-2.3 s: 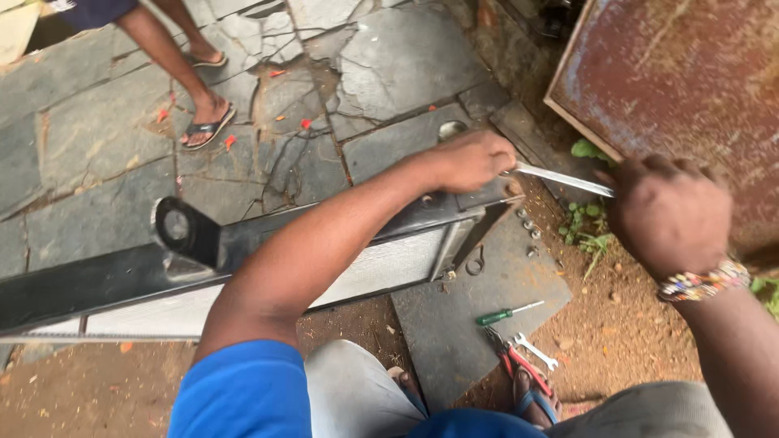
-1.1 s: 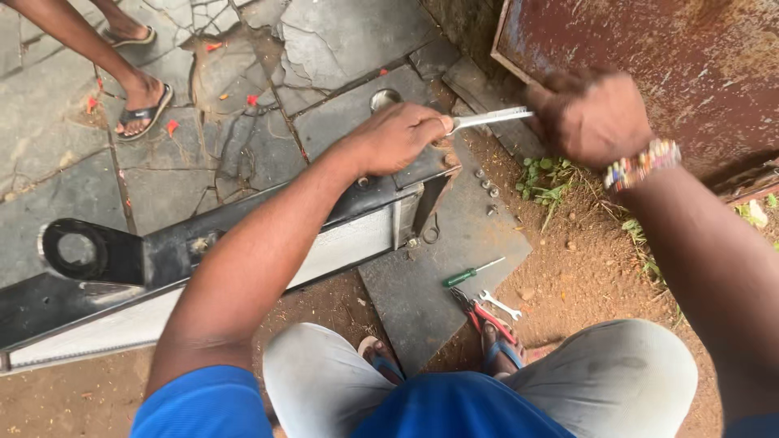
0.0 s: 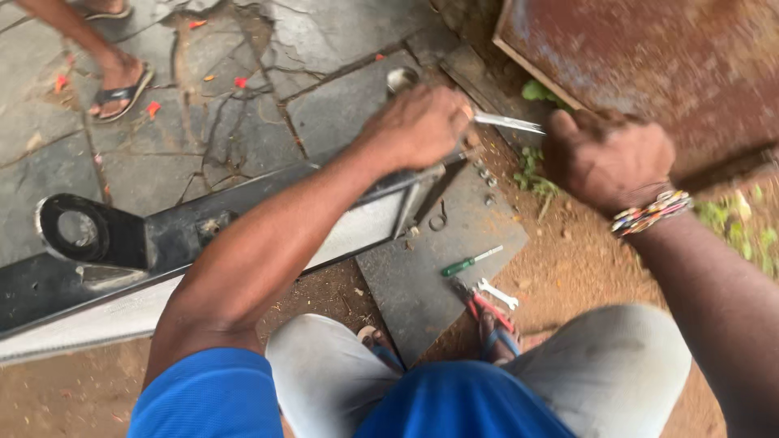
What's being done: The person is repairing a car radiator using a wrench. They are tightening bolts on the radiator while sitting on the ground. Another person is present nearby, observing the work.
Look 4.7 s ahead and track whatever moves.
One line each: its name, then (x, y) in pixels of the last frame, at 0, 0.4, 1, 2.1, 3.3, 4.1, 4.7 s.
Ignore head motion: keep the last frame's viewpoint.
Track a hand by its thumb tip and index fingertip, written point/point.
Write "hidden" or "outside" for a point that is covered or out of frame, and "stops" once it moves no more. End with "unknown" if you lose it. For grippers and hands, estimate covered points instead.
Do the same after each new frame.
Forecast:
long silver double-ended ring wrench: (538, 129) (524, 83) (540, 101) (521, 149) (528, 135) (538, 125) (529, 127)
left hand: (460, 110)/(448, 137) (456, 111)/(450, 119) (460, 111)/(457, 111) (459, 112)/(461, 112) (457, 104)/(453, 123) (467, 108)/(463, 107) (460, 104)/(454, 113)
right hand: (546, 123)/(564, 125) (527, 99)/(537, 72) (520, 113)/(543, 105) (551, 161)/(535, 133) (536, 143)/(556, 146) (545, 134)/(553, 127) (520, 131)/(546, 132)

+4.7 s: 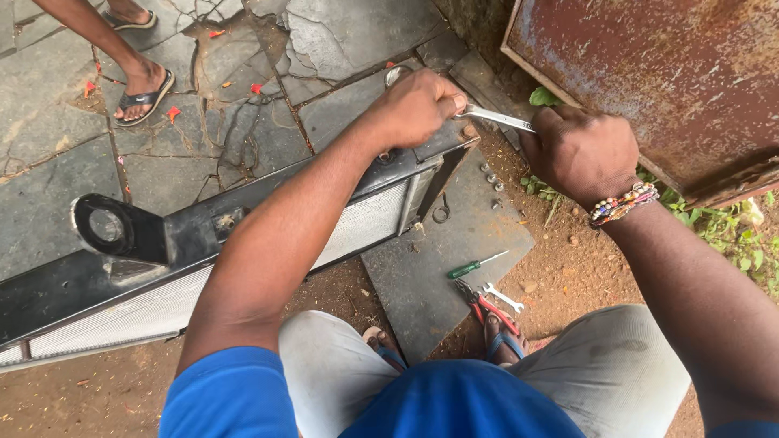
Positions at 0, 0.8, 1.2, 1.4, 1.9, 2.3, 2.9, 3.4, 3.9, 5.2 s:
long silver double-ended ring wrench: (527, 127) (534, 87) (515, 131) (505, 134) (503, 139) (534, 82) (522, 84) (527, 72) (528, 92) (525, 141)
left hand: (461, 105)/(455, 114) (463, 93)/(458, 108) (463, 91)/(462, 94) (462, 95)/(459, 94) (448, 88)/(438, 105) (450, 97)/(444, 117) (454, 89)/(452, 98) (450, 87)/(452, 87) (455, 86)/(453, 91) (464, 110)/(458, 107)
right hand: (518, 130)/(543, 131) (531, 93)/(553, 88) (530, 151)/(541, 135) (517, 162)/(513, 120) (502, 160)/(518, 140) (525, 81)/(553, 75) (516, 84)/(534, 82) (513, 78)/(542, 76) (509, 102)/(534, 90) (504, 167)/(518, 131)

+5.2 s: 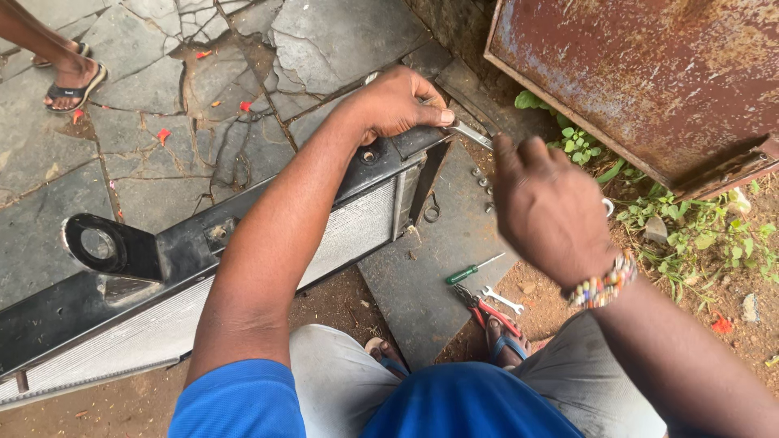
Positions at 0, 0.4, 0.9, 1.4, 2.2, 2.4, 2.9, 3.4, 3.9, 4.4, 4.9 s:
long silver double-ended ring wrench: (509, 153) (509, 155) (510, 158) (508, 160) (412, 187) (387, 174) (373, 146) (375, 159) (370, 128) (366, 139) (371, 144)
left hand: (450, 124)/(444, 121) (450, 123)/(444, 120) (452, 122)/(443, 121) (452, 125)/(442, 123) (447, 111)/(439, 114) (445, 115)/(437, 115) (437, 103)/(441, 101) (419, 110)/(434, 99) (329, 49)/(335, 38) (360, 222)/(285, 175) (372, 222)/(288, 178)
right hand: (491, 179)/(502, 143) (508, 167)/(508, 151) (501, 165)/(505, 150) (523, 180)/(511, 149) (413, 231)/(395, 204) (367, 213)/(368, 194) (331, 177)/(326, 159) (331, 181)/(301, 158) (322, 136)/(307, 111) (315, 161)/(321, 149) (302, 176)/(332, 156)

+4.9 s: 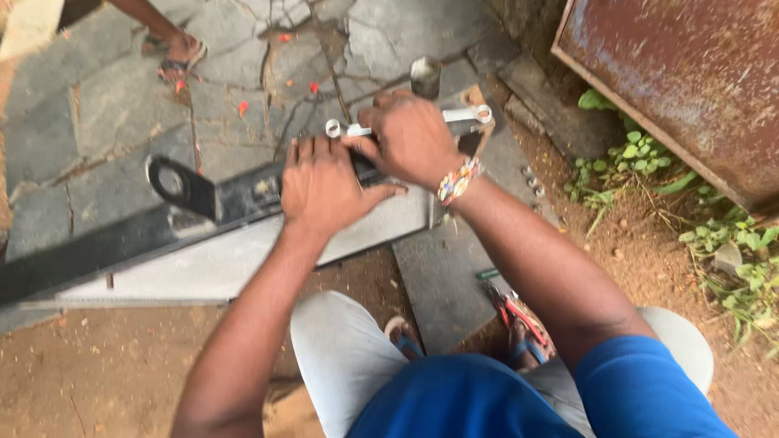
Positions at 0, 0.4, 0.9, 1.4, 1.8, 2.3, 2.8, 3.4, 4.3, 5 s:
long silver double-ended ring wrench: (410, 122) (407, 122) (412, 129) (439, 171) (432, 159) (409, 121) (416, 132) (434, 164) (453, 152) (423, 106)
left hand: (403, 196)/(334, 149) (383, 179)/(336, 142) (372, 174)/(339, 139) (370, 177)/(335, 129) (358, 183)/(342, 143) (397, 180)/(339, 136) (387, 178)/(342, 135) (370, 170)/(342, 139) (378, 176)/(344, 144) (402, 181)/(343, 144)
right hand: (345, 144)/(374, 131) (319, 130)/(347, 135) (324, 137)/(350, 139) (367, 226)/(382, 203) (357, 225)/(382, 195) (312, 124)/(351, 125) (324, 148)/(345, 139) (363, 215)/(388, 209) (362, 220)/(400, 192) (324, 106)/(356, 101)

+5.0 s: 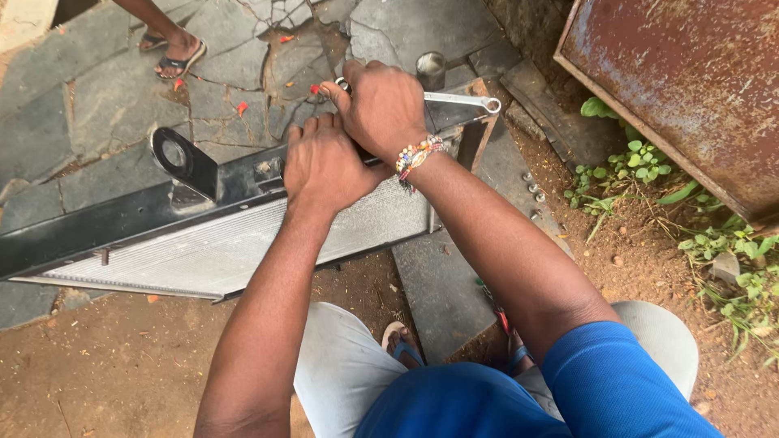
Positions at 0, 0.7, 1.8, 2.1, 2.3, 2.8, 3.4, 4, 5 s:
long silver double-ended ring wrench: (421, 95) (421, 92) (439, 152) (434, 137) (430, 131) (438, 133) (443, 129) (446, 129) (436, 123)
left hand: (398, 172)/(338, 133) (397, 172)/(340, 135) (358, 162)/(346, 128) (368, 160)/(347, 126) (372, 161)/(347, 130) (371, 164)/(351, 122) (375, 150)/(349, 108) (368, 163)/(351, 123) (371, 162)/(350, 123)
right hand: (320, 91)/(353, 88) (325, 80)/(354, 72) (357, 189)/(389, 184) (355, 171)/(389, 168) (346, 167)/(379, 157) (343, 169)/(369, 147) (368, 161)/(394, 153) (353, 173)/(389, 160) (341, 154)/(373, 142)

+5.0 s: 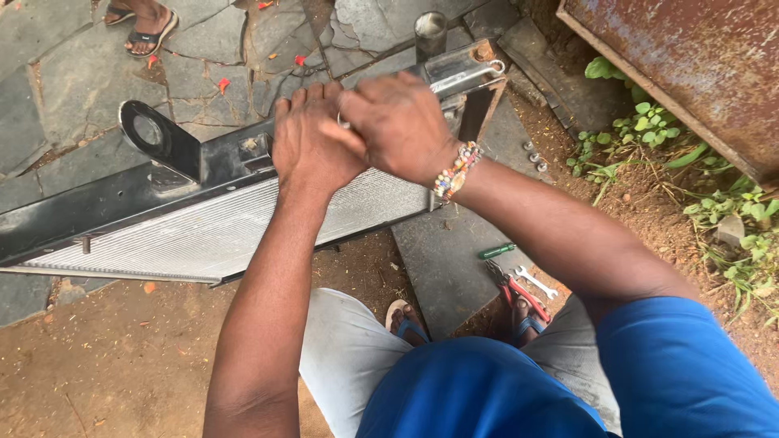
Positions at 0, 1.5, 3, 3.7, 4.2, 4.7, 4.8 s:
long silver double-ended ring wrench: (426, 91) (414, 69) (442, 110) (393, 61) (417, 47) stops
left hand: (359, 138)/(333, 97) (394, 135)/(332, 97) (377, 145)/(335, 107) (381, 134)/(339, 103) (399, 140)/(333, 99) stops
right hand: (324, 131)/(359, 116) (314, 79)/(337, 75) (366, 175)/(401, 150) (289, 81)/(337, 73) (313, 32)/(349, 32) (321, 30)/(353, 44) (317, 33)/(351, 47)

